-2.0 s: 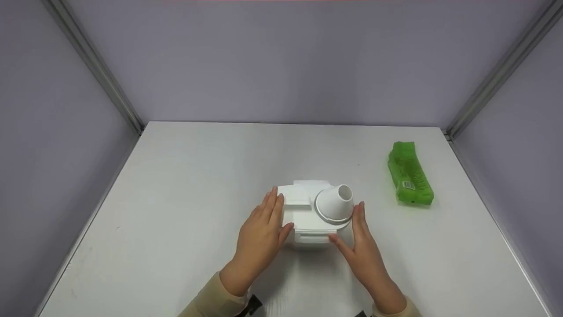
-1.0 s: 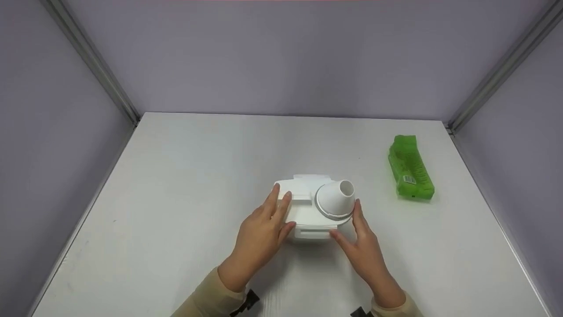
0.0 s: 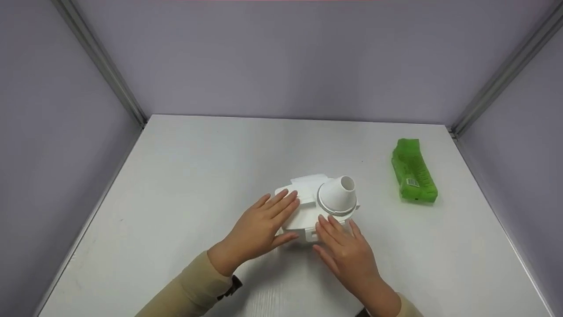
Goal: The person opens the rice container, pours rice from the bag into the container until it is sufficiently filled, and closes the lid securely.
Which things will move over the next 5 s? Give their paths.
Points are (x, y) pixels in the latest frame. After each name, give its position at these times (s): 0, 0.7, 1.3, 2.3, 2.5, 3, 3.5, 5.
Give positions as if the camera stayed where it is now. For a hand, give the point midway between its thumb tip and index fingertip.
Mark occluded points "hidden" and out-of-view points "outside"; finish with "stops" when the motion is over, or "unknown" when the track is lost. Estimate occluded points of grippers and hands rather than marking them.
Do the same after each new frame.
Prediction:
left hand: (296, 217) (309, 242) (326, 254) (326, 250) (311, 232) (285, 219) (293, 228) (302, 229)
right hand: (314, 236) (328, 226) (333, 215) (332, 212) (332, 213) (333, 223) (324, 232) (323, 231)

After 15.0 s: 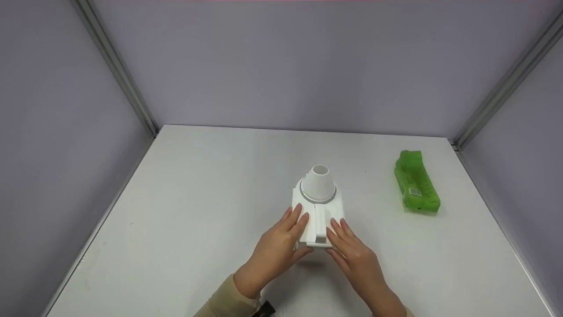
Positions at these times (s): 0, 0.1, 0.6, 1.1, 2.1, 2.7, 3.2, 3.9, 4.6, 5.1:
rice container with white spouted lid: (318, 210) (318, 209) (318, 207) (319, 204) (319, 201) (319, 202) (319, 202) (319, 199) stops
right hand: (325, 240) (325, 239) (325, 236) (322, 229) (324, 227) (323, 226) (324, 227) (324, 224) stops

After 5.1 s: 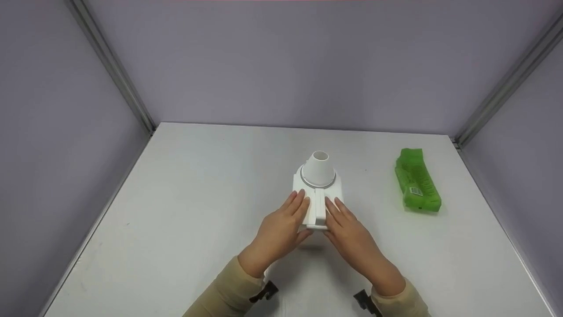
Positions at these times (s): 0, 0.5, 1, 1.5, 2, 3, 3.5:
right hand: (323, 220) (322, 218) (322, 216) (322, 215) (323, 214) (322, 209) (323, 208)

